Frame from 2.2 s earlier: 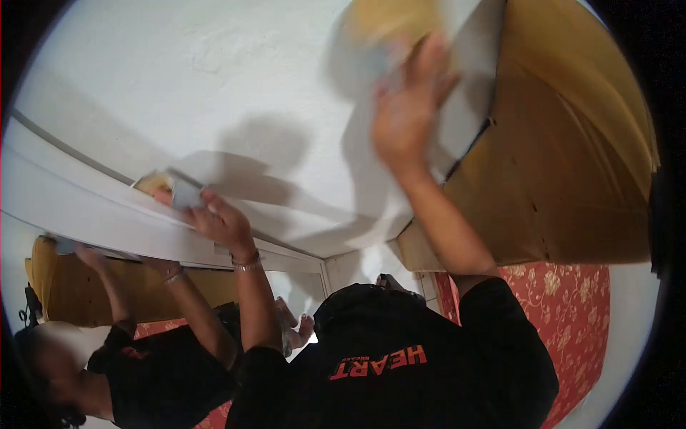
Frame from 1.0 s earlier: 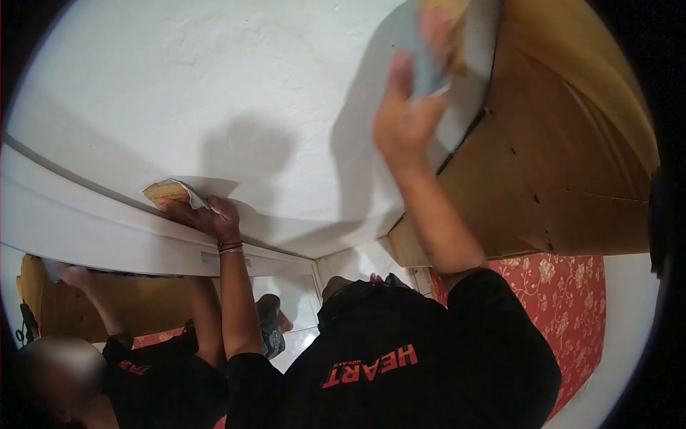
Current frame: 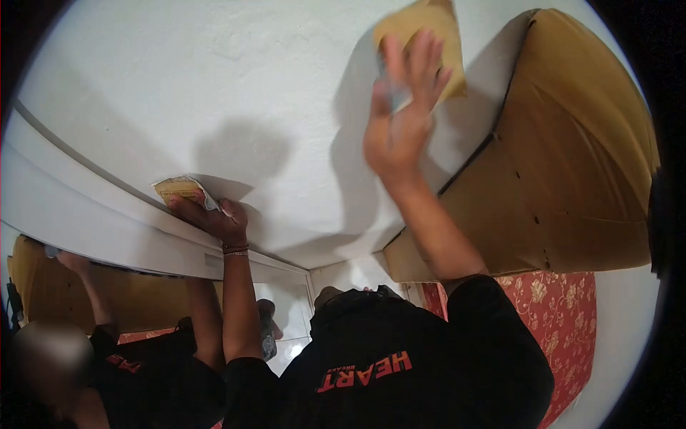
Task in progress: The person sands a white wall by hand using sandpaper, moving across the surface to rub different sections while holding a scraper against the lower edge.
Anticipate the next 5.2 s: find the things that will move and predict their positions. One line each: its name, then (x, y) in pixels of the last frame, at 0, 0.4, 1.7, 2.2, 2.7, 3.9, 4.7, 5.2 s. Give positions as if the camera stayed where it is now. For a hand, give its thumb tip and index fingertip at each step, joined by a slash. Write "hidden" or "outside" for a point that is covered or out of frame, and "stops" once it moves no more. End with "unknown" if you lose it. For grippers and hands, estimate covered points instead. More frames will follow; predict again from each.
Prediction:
yellow and grey sandpaper sheet: (420, 51) (458, 23) (338, 208) (322, 214) (298, 217) (320, 97) (337, 189) (326, 198)
left hand: (224, 198)/(177, 198) (221, 199)/(177, 198) (225, 197)/(179, 198) (223, 201)/(191, 191) (222, 201)/(191, 192) (226, 199)/(181, 198) (223, 200)/(187, 193) (224, 199)/(177, 201)
right hand: (369, 116)/(360, 60) (391, 51)/(412, 6) (335, 224)/(320, 207) (321, 230)/(304, 210) (300, 231)/(281, 215) (298, 142)/(325, 77) (325, 204)/(327, 176) (319, 215)/(313, 188)

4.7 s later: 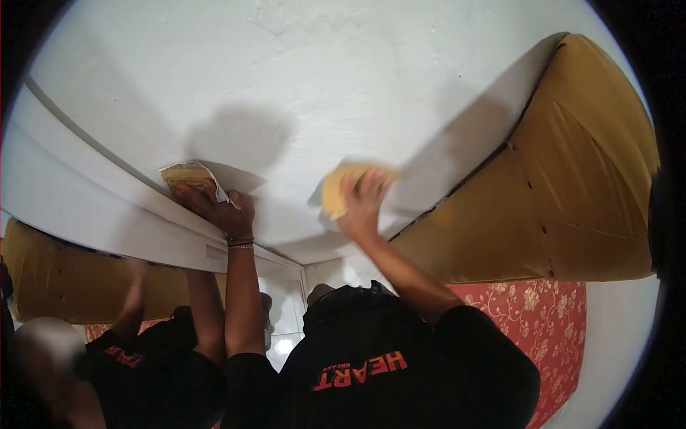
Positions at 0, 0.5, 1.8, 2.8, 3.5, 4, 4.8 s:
yellow and grey sandpaper sheet: (352, 187) (338, 195) (407, 21) (440, 116) (444, 172) (401, 191) (436, 178)
folded printed sandpaper piece: (193, 180) (192, 183) (194, 182) (194, 183) (185, 187) (175, 189) (170, 191)
left hand: (234, 191)/(197, 181) (234, 190)/(183, 189) (233, 190)/(182, 190) (232, 189)/(188, 190) (222, 191)/(188, 190) (211, 191)/(187, 190) (202, 191)/(188, 191)
right hand: (338, 202)/(343, 173) (329, 213)/(326, 184) (379, 63)/(432, 5) (417, 136)/(454, 111) (416, 176)/(444, 169) (372, 205)/(393, 189) (408, 183)/(414, 180)

